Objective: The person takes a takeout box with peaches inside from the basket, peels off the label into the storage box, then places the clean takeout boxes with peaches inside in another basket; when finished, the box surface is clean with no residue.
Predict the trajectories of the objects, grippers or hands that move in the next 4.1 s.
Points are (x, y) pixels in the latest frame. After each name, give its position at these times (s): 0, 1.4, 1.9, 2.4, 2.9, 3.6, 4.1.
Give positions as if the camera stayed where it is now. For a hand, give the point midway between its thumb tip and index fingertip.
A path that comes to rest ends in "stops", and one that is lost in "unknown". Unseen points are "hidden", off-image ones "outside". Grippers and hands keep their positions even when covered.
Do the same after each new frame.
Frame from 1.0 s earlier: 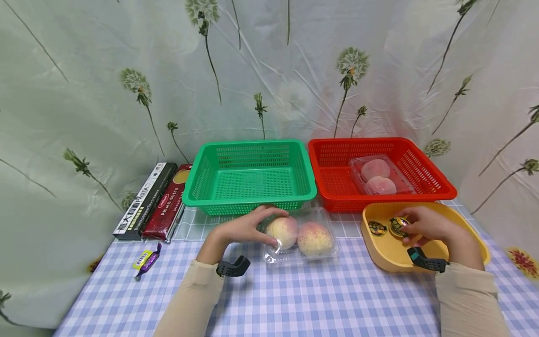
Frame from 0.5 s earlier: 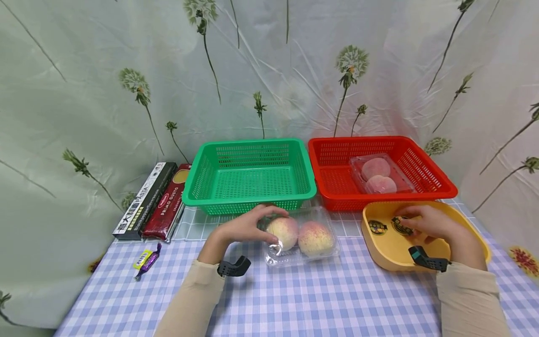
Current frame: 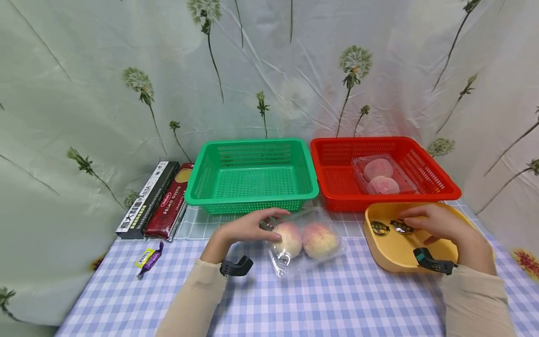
clear plastic box of yellow-pink peaches: (303, 242) (306, 245) (306, 246) (314, 245) (325, 196) (349, 167) (356, 168)
left hand: (283, 228) (288, 225) (289, 225) (294, 224) (297, 185) (336, 154) (349, 157)
right hand: (401, 223) (429, 183) (433, 188) (431, 190) stops

